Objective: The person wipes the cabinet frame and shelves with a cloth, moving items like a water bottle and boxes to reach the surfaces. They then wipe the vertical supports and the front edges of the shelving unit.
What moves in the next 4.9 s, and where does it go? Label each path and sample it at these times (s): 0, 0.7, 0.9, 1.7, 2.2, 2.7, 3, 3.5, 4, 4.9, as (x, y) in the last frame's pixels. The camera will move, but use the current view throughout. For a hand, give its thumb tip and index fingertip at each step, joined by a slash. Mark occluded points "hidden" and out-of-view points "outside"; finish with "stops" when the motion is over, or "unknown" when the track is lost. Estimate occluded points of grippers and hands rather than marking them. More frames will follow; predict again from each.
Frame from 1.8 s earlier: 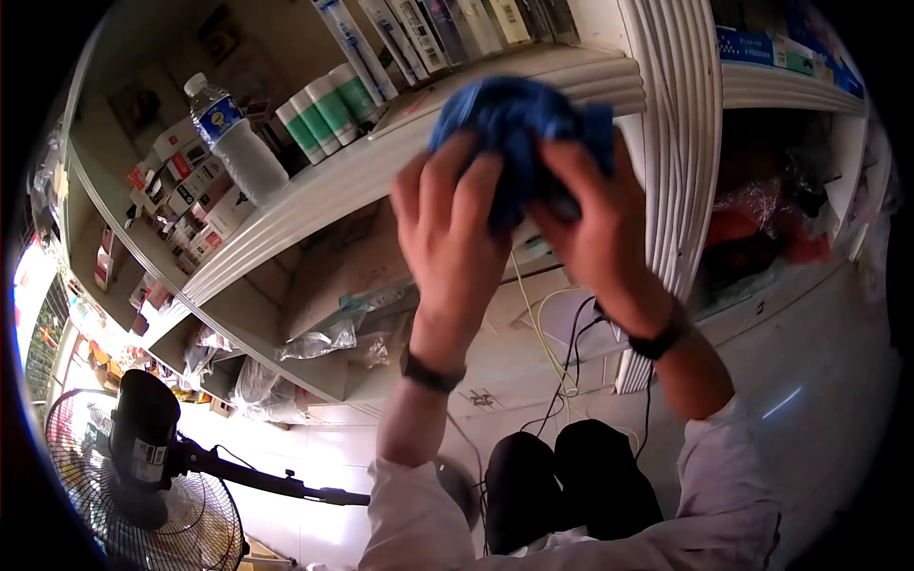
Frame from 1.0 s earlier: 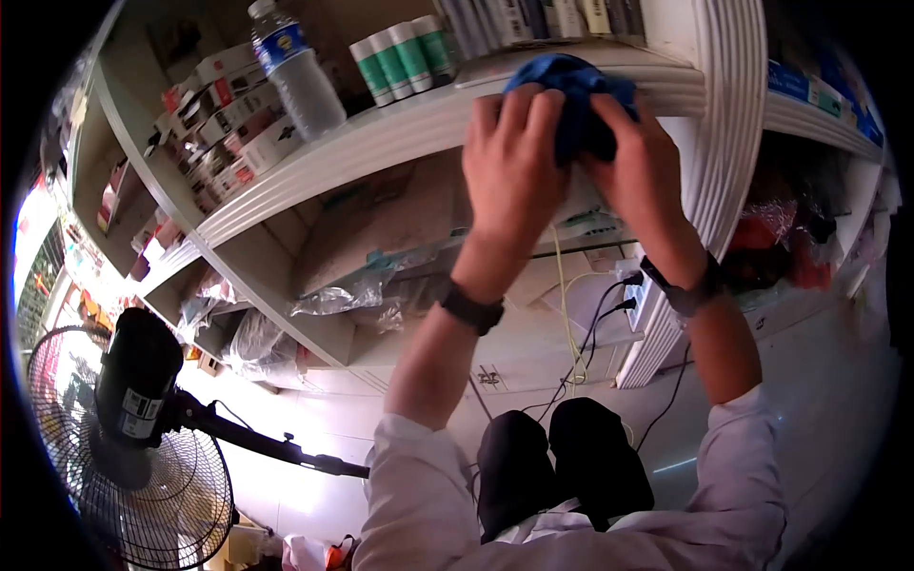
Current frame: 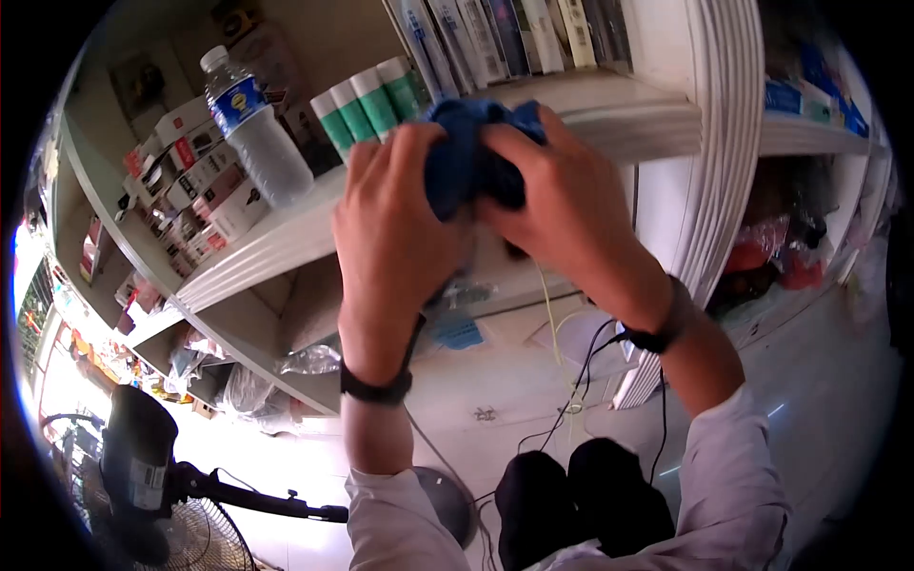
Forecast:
blue cleaning cloth: (474, 146) (498, 162) (664, 104) hidden hidden hidden hidden hidden hidden hidden
left hand: (449, 198)/(439, 139) (481, 199)/(468, 129) (646, 147)/(624, 60) unknown
right hand: (493, 201)/(486, 141) (511, 225)/(518, 165) (704, 166)/(687, 118) unknown

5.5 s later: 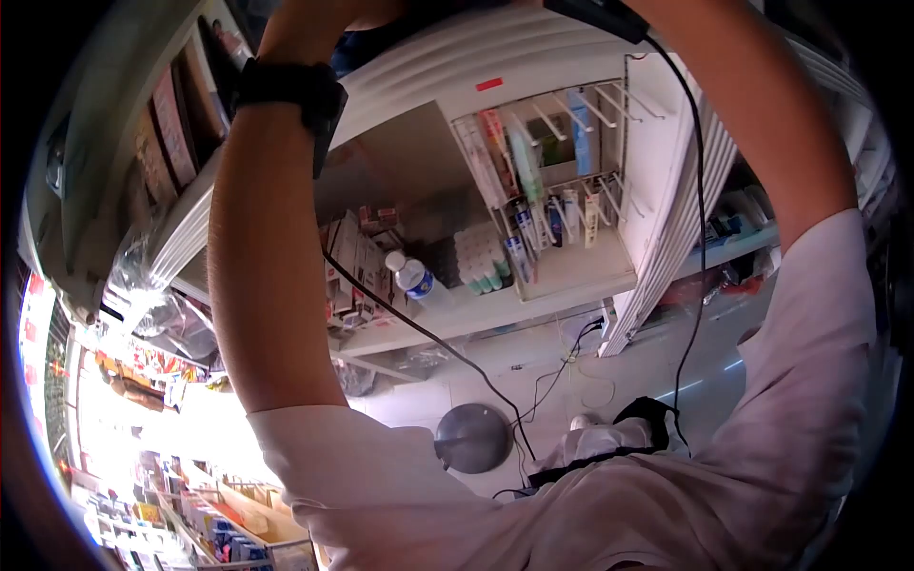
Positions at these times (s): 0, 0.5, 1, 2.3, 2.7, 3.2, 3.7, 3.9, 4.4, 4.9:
blue cleaning cloth: (423, 20) (417, 34) (434, 7) (358, 67) (238, 143) (311, 66) (327, 59) (279, 91) (331, 53) (247, 120)

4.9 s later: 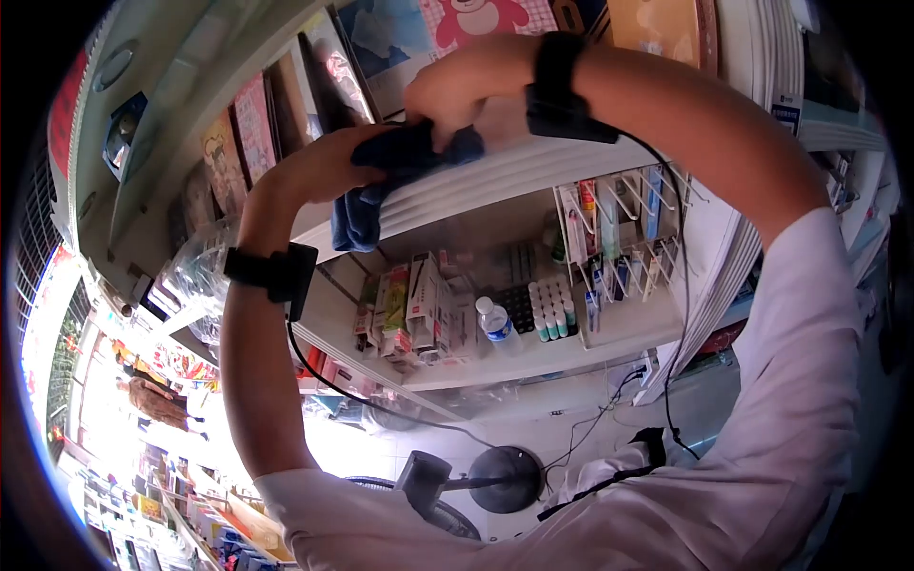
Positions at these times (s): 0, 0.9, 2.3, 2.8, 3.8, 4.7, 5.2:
blue cleaning cloth: (396, 157) (481, 124) (491, 117) (495, 129) (371, 173) (592, 127) (348, 209)
left hand: (381, 180)/(395, 132) (466, 131)/(495, 93) (472, 130)/(500, 89) (467, 153)/(484, 105) (353, 193)/(362, 146) (568, 173)/(594, 133) (360, 239)/(341, 200)
right hand: (440, 152)/(428, 135) (542, 109)/(524, 82) (529, 115)/(525, 98) (524, 119)/(522, 103) (434, 155)/(437, 143) (631, 164)/(616, 126) (391, 224)/(373, 216)

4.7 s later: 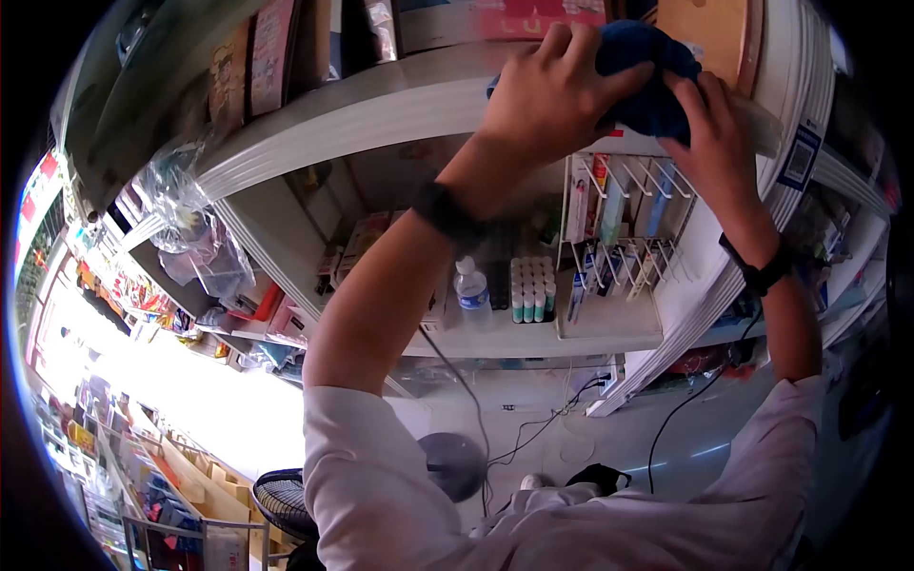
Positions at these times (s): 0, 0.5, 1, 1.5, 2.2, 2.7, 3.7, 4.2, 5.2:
blue cleaning cloth: (640, 74) (359, 96) (538, 72) (790, 198) (749, 274) (722, 311) (723, 309) (706, 335) (782, 330)
left hand: (606, 114)/(645, 74) (357, 143)/(355, 83) (509, 113)/(531, 60) (750, 220)/(797, 199) (738, 296)/(762, 274) (714, 334)/(727, 312) (711, 332)/(725, 307) (696, 356)/(706, 333) (778, 352)/(779, 326)
right hand: (667, 127)/(666, 78) (402, 121)/(387, 102) (581, 107)/(579, 93) (790, 231)/(812, 210) (750, 301)/(763, 277) (728, 326)/(737, 311) (727, 321)/(733, 305) (714, 343)/(718, 330) (787, 340)/(786, 323)

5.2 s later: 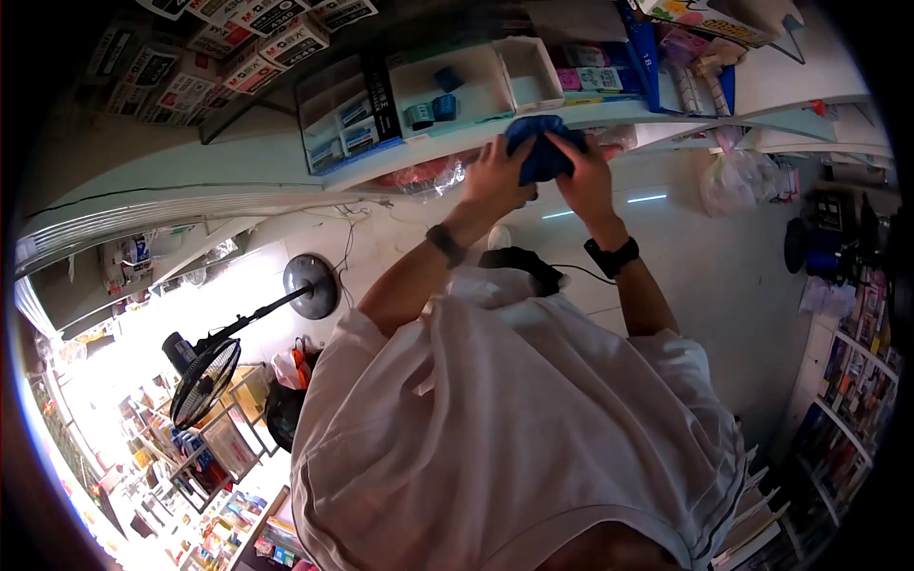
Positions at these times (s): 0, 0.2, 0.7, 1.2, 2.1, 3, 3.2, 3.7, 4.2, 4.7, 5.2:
blue cleaning cloth: (543, 147) (466, 159) (455, 159) (407, 175) (401, 179) (627, 133) (589, 134) (642, 131) (602, 141) (407, 187) (259, 221)
left hand: (530, 188)/(534, 137) (465, 201)/(458, 146) (453, 200)/(451, 147) (406, 215)/(401, 164) (404, 209)/(392, 164) (617, 167)/(625, 118) (588, 171)/(585, 120) (632, 166)/(639, 116) (586, 169)/(600, 130) (416, 209)/(410, 186) (275, 258)/(235, 242)
right hand: (562, 167)/(551, 135) (493, 174)/(471, 137) (477, 179)/(459, 143) (433, 191)/(409, 157) (421, 186)/(403, 161) (638, 148)/(634, 114) (606, 152)/(599, 121) (655, 152)/(653, 114) (615, 158)/(616, 129) (430, 192)/(414, 178) (325, 266)/(237, 258)

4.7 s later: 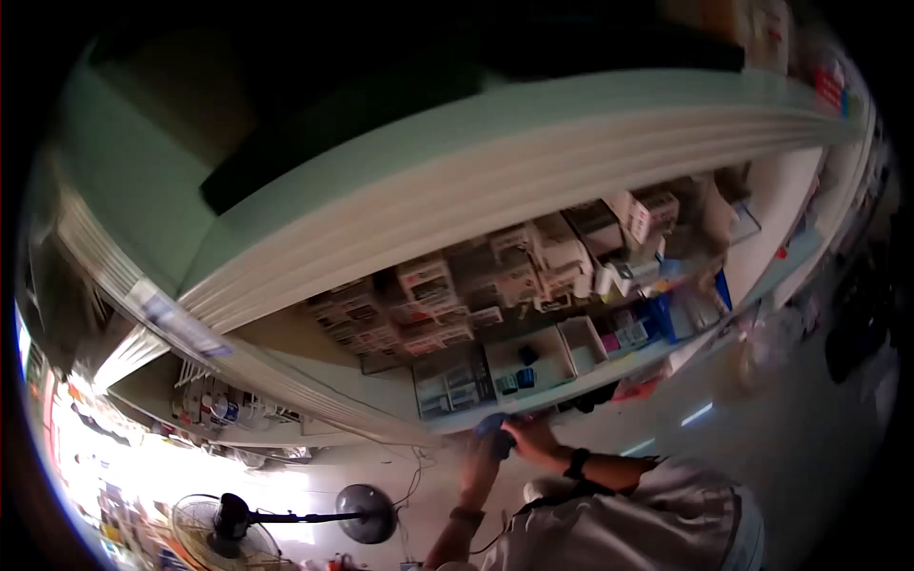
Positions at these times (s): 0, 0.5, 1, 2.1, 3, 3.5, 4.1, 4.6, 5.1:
blue cleaning cloth: (496, 435) (453, 434) (239, 176) (820, 101) (816, 107) (506, 109) (265, 190) (588, 89) (808, 89)
left hand: (501, 453)/(497, 435) (440, 460)/(437, 442) (222, 224)/(213, 150) (823, 105)/(804, 76) (819, 116)/(793, 74) (477, 121)/(444, 59) (236, 221)/(229, 157) (580, 93)/(559, 33) (814, 93)/(797, 69)
right hand: (515, 439)/(503, 428) (487, 464)/(455, 447) (276, 205)/(256, 117) (826, 115)/(826, 99) (820, 126)/(812, 80) (546, 121)/(541, 28) (305, 219)/(335, 170) (627, 135)/(637, 107) (816, 104)/(813, 105)

